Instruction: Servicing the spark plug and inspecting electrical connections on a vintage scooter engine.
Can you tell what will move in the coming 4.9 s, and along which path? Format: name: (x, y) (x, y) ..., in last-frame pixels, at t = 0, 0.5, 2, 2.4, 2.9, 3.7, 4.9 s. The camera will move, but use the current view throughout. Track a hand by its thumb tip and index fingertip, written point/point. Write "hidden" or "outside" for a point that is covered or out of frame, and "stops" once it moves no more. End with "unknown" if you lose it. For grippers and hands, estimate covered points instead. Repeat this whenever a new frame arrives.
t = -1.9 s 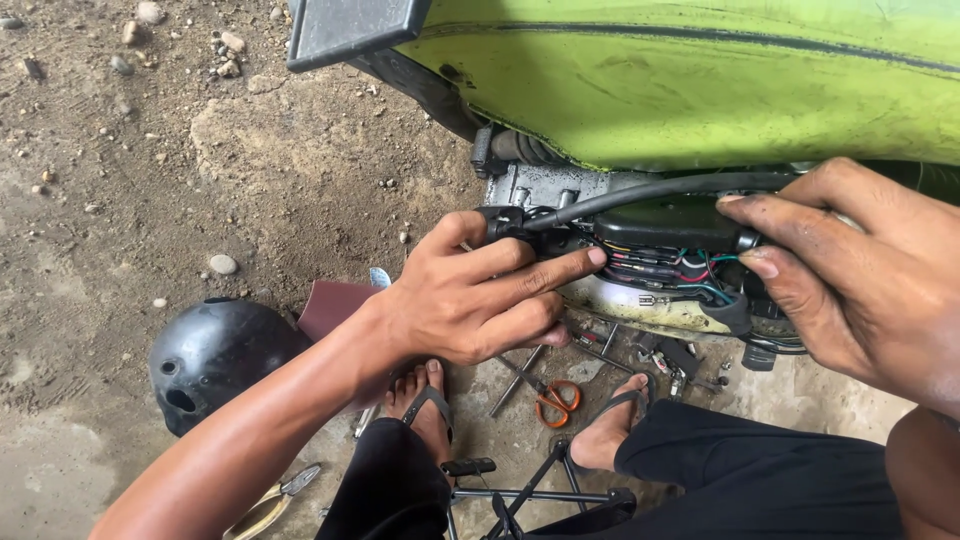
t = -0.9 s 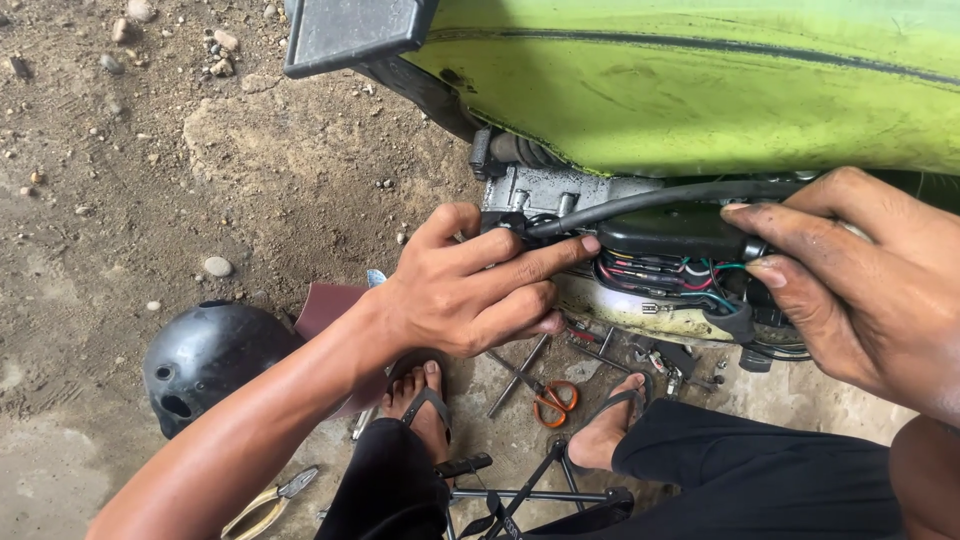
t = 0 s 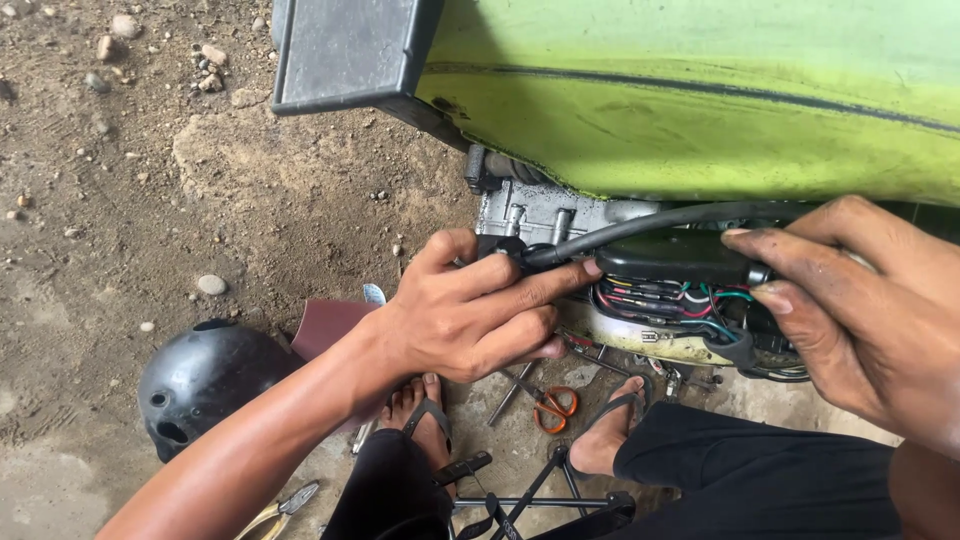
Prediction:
black plastic junction box cover: (672, 258) (671, 258) (677, 249) (671, 265) (667, 294) (656, 299) (648, 323)
wooden-handled screwdriver: hidden hidden hidden hidden (844, 280) (802, 288) (752, 289)
left hand: (566, 346)/(524, 323) (565, 348)/(522, 323) (560, 316)/(529, 311) (576, 332)/(535, 315) (571, 353)/(526, 331) (605, 393)/(563, 362) (652, 289)/(637, 295)
right hand: (772, 296)/(739, 225) (775, 295)/(738, 229) (777, 282)/(744, 217) (761, 299)/(741, 235) (737, 330)/(733, 258) (761, 326)/(701, 276) (725, 337)/(702, 294)

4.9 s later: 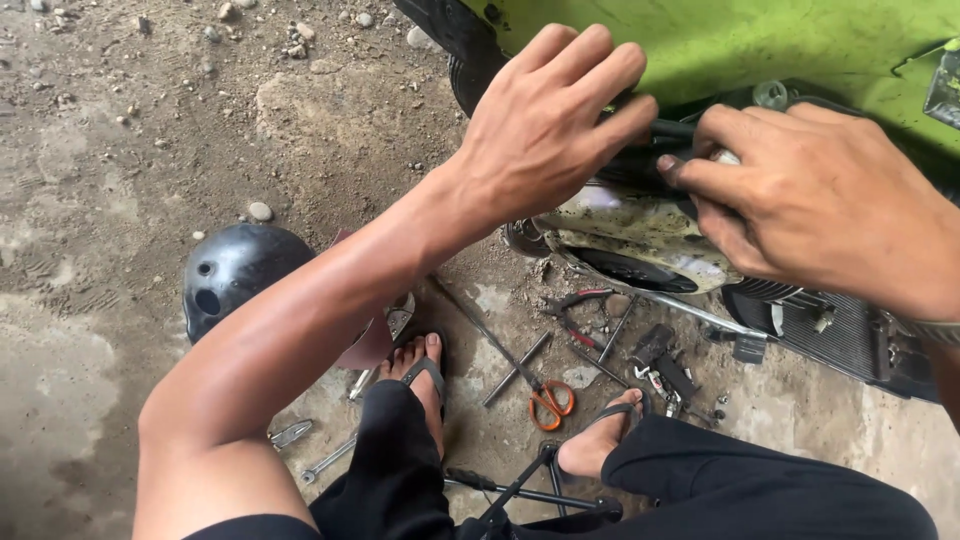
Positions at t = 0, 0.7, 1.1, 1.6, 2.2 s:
black plastic junction box cover: (638, 168) (650, 170) (664, 152) (673, 152) (675, 156)
wooden-handled screwdriver: (725, 158) (725, 154) (741, 137) (770, 54) (701, 66)
left hand: (638, 96)/(628, 105) (673, 113)/(642, 124) (645, 159)/(658, 123) (642, 163)/(648, 128) (657, 174)/(653, 109)
right hand: (703, 206)/(685, 167) (706, 204)/(695, 174) (728, 205)/(677, 154) outside/(760, 34) outside

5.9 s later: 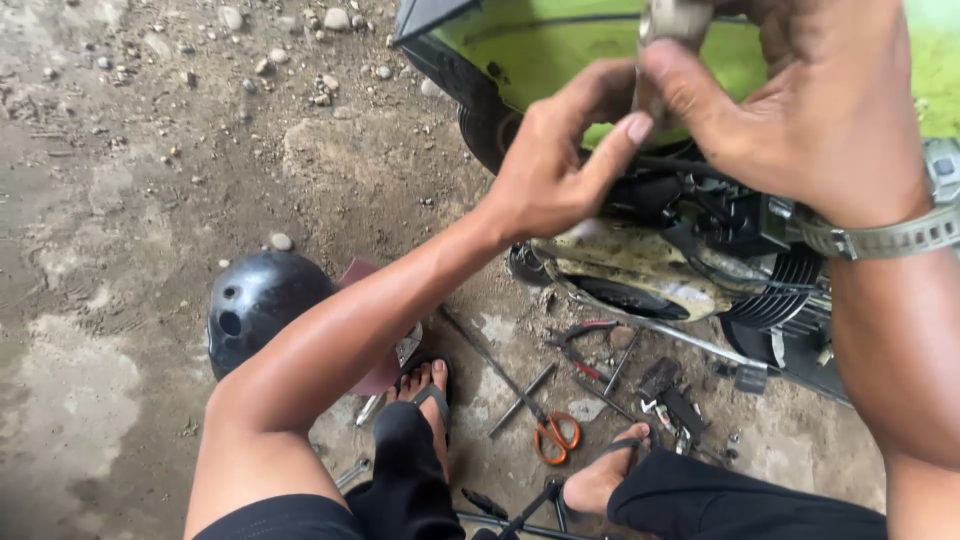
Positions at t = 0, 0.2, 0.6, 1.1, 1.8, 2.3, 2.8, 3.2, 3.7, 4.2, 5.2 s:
wooden-handled screwdriver: (660, 67) (667, 65) (661, 54) (664, 66) (658, 63) (645, 60) (650, 67) (661, 51) (650, 52) (644, 55) (663, 45)
left hand: (649, 128)/(661, 79) (677, 137)/(645, 90) (653, 133)/(663, 87) (656, 129)/(656, 84) (665, 139)/(665, 92) (646, 130)/(650, 80) (654, 136)/(649, 86) (650, 138)/(665, 88) (649, 135)/(652, 73) (653, 132)/(646, 81) (654, 127)/(673, 74)
right hand: (623, 58)/(684, 9) (667, 53)/(718, 9) (636, 83)/(705, 18) (650, 75)/(692, 36) (615, 89)/(691, 29) (623, 85)/(664, 27) (637, 82)/(680, 26) (620, 86)/(706, 22) (621, 60)/(703, 28) (633, 66)/(690, 27) (632, 46)/(696, 19)

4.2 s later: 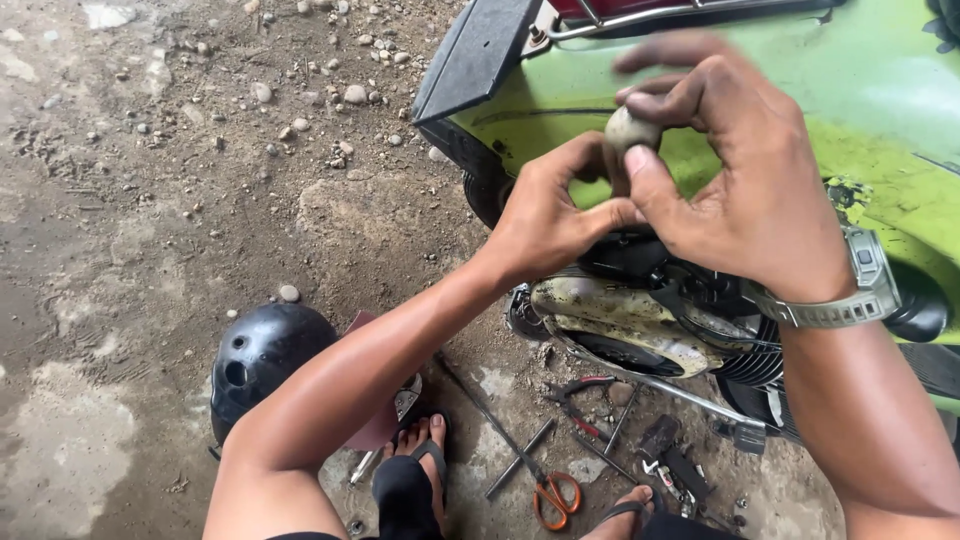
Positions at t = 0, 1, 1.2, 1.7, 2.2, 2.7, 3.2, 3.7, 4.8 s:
wooden-handled screwdriver: (629, 145) (644, 138) (645, 133) (647, 133) (641, 139) (653, 151) (639, 155) (637, 152) (613, 137)
left hand: (640, 206)/(632, 164) (640, 202)/(654, 158) (657, 214)/(639, 158) (655, 203)/(644, 173) (641, 196)/(640, 166) (658, 204)/(641, 167) (651, 205)/(627, 167) (657, 209)/(630, 179) (618, 194)/(602, 155)
right hand: (620, 155)/(665, 129) (619, 139)/(668, 123) (621, 142)/(661, 111) (631, 149)/(661, 111) (629, 152)/(652, 113) (653, 155)/(671, 128) (627, 172)/(660, 123) (641, 182)/(667, 126) (602, 143)/(614, 102)

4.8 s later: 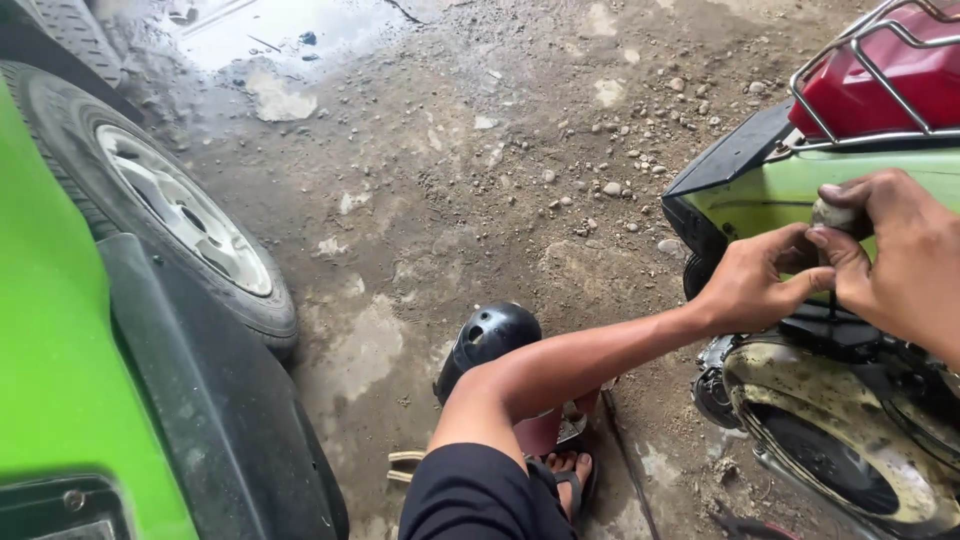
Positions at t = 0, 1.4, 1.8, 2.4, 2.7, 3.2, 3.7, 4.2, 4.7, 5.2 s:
wooden-handled screwdriver: (834, 225) outside outside outside outside outside outside stops
left hand: (833, 277)/(828, 246) outside outside outside outside outside outside outside outside outside
right hand: (822, 228)/(840, 197) outside outside outside outside outside outside outside outside outside

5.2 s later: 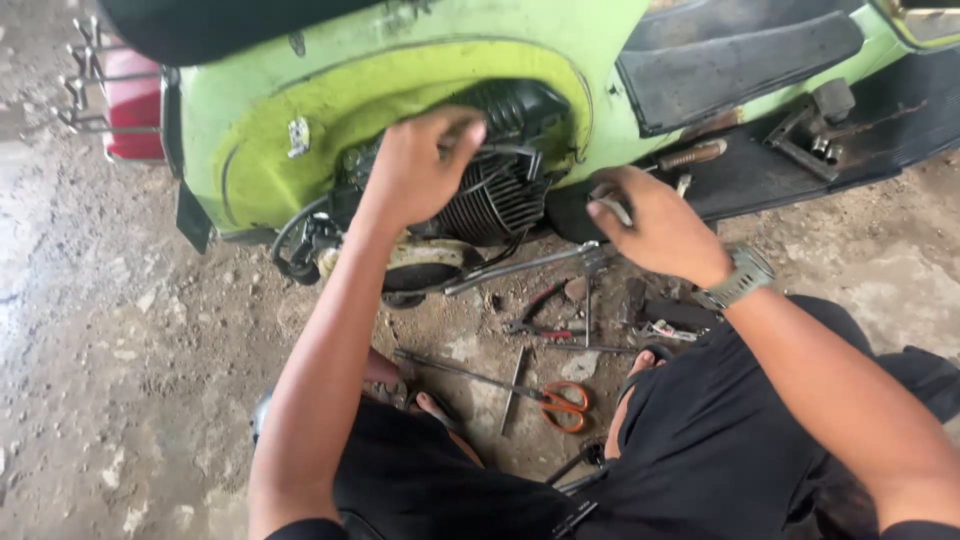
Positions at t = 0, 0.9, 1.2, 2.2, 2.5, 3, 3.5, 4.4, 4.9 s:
left hand: (480, 129)/(485, 116) (495, 154)/(489, 137) (495, 153)/(487, 139) (504, 155)/(493, 140) (485, 152)/(483, 134) (487, 165)/(475, 160) (485, 157)/(477, 145) (502, 168)/(489, 130) (497, 158)/(494, 149)
right hand: (591, 206)/(590, 184) (544, 155)/(550, 156) (536, 149)/(544, 146) (536, 155)/(542, 130) (533, 148)/(541, 127) (535, 155)/(541, 141) (536, 159)/(542, 143) (532, 154)/(537, 137) (526, 172)/(529, 150)

